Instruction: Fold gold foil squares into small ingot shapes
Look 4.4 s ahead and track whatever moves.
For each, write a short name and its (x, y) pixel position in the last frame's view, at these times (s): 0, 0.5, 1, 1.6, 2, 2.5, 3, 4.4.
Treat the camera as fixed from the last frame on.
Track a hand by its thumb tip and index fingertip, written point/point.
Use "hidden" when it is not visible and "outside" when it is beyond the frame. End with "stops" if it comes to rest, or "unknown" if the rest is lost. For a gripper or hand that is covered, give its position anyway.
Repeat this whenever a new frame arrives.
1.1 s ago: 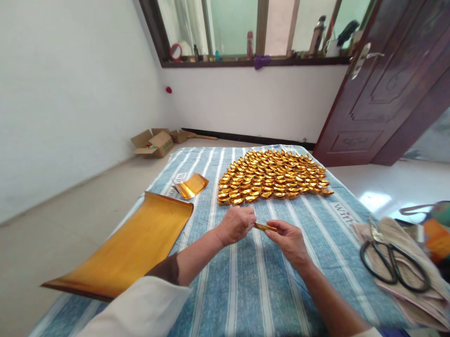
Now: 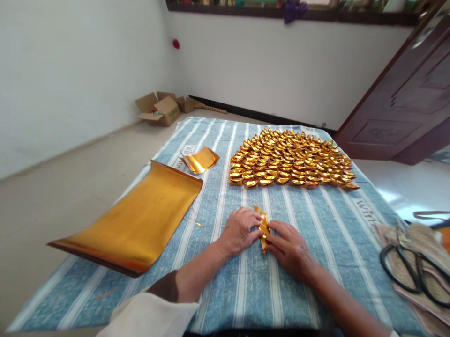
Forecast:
small folded gold foil piece: (263, 229) (262, 221) (262, 221) (262, 221) (262, 220) (262, 220) (263, 221) (258, 216)
left hand: (262, 233)/(263, 228) (261, 234)/(262, 228) (257, 234)/(263, 228) (260, 224)/(263, 225) (261, 223)/(263, 223) (261, 224)/(263, 223) (260, 223)/(262, 223) (261, 211)/(260, 214)
right hand: (269, 241)/(262, 239) (263, 231)/(263, 235) (263, 229)/(267, 236) (262, 229)/(267, 235) (262, 228)/(266, 235) (264, 227)/(267, 230) (260, 228)/(266, 231) (261, 228)/(257, 232)

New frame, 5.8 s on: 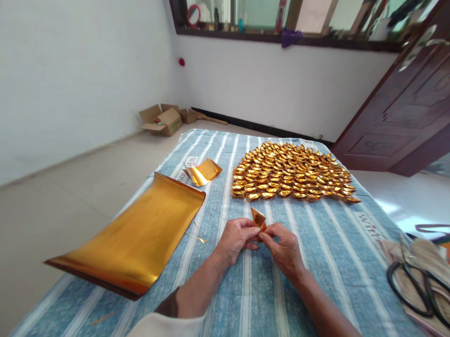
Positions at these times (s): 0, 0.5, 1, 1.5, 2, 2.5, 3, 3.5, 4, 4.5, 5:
small folded gold foil piece: (259, 223) (267, 222) (267, 236) (261, 239) (261, 240) (261, 237) (261, 231) stops
left hand: (263, 230)/(262, 229) (264, 225)/(268, 224) (267, 237)/(262, 238) (260, 243)/(262, 242) (257, 245)/(263, 243) (260, 242)/(262, 242) (255, 241)/(261, 237) (256, 239)/(263, 229) (255, 236)/(261, 226) (257, 236)/(259, 224) (255, 233)/(257, 229)
right hand: (262, 232)/(261, 239) (265, 227)/(264, 228) (271, 240)/(268, 246) (265, 247)/(262, 249) (264, 248)/(259, 248) (265, 245)/(261, 245) (263, 239)/(262, 241) (262, 238)/(264, 242) (261, 236)/(267, 245) (262, 236)/(266, 244) (262, 236)/(264, 241)

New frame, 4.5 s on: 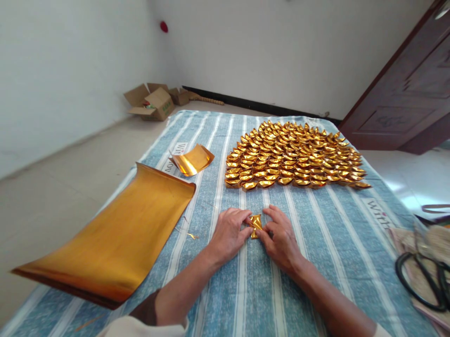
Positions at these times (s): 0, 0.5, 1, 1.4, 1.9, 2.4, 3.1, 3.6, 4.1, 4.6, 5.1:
small folded gold foil piece: (255, 226) (255, 224) (256, 223) (243, 206) stops
left hand: (252, 230)/(255, 216) (251, 227)/(253, 222) (252, 228)/(252, 223) (245, 209)/(241, 202) (240, 204)/(241, 203) (242, 205)/(242, 204) (243, 206)/(243, 205) (243, 206)/(243, 204) (240, 205)/(240, 204) (240, 206)/(241, 204) (236, 201)/(237, 203)
right hand: (258, 229)/(263, 238) (258, 230)/(260, 235) (259, 229)/(260, 235) (247, 212)/(249, 216) (241, 208)/(246, 216) (241, 206)/(247, 216) (248, 204)/(252, 212) (245, 205)/(248, 212) (245, 206)/(240, 209) (244, 208)/(241, 209) (244, 206)/(244, 199)

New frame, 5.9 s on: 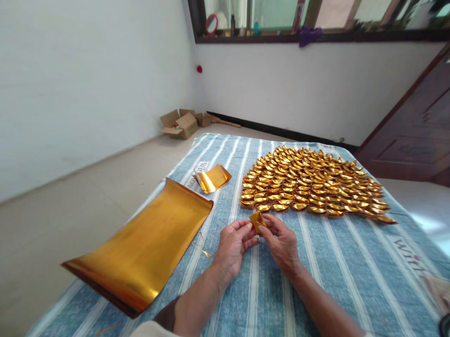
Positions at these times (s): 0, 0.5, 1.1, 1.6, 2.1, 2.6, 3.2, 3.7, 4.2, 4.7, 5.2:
left hand: (253, 225)/(252, 223) (256, 225)/(254, 225) (259, 225)/(259, 226) (258, 226)/(254, 228) (258, 226)/(257, 229) (252, 225)/(253, 224) (252, 225)/(254, 224) (254, 226)/(255, 226) (257, 224)/(258, 228) (263, 235)/(265, 225) (257, 231)/(260, 223)
right hand: (259, 227)/(259, 217) (259, 228)/(258, 217) (259, 229)/(257, 217) (259, 229)/(254, 219) (260, 229)/(255, 220) (260, 232)/(256, 227) (260, 235)/(254, 226) (259, 235)/(252, 228) (259, 232)/(256, 226) (265, 230)/(264, 218) (262, 232)/(261, 220)

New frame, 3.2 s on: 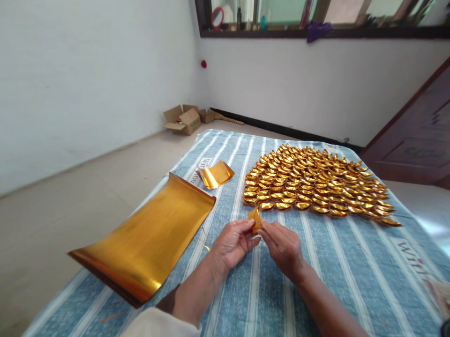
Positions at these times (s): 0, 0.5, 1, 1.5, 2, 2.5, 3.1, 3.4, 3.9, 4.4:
left hand: (255, 222)/(256, 221) (257, 223)/(258, 222) (259, 220)/(260, 225) (265, 232)/(268, 223) (260, 228)/(262, 220) (258, 221)/(264, 220) (253, 220)/(257, 217) (257, 220)/(260, 219) (260, 221)/(264, 222) (263, 221)/(266, 222)
right hand: (262, 232)/(257, 223) (261, 231)/(255, 225) (261, 229)/(259, 223) (267, 227)/(266, 215) (265, 229)/(263, 217) (264, 230)/(263, 218) (260, 233)/(257, 230) (262, 227)/(262, 230) (263, 225)/(264, 231) (264, 223)/(263, 229)

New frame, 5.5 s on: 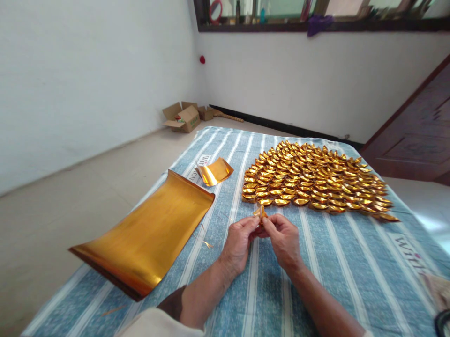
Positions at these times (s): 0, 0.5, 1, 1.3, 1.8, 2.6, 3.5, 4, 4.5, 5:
left hand: (262, 218)/(267, 220) (263, 220)/(268, 219) (263, 221)/(269, 218) (263, 222)/(269, 218) (264, 222)/(270, 223) (262, 221)/(268, 223) (265, 224)/(266, 234) (262, 220)/(264, 223) (263, 222)/(263, 233) (258, 215)/(266, 218)

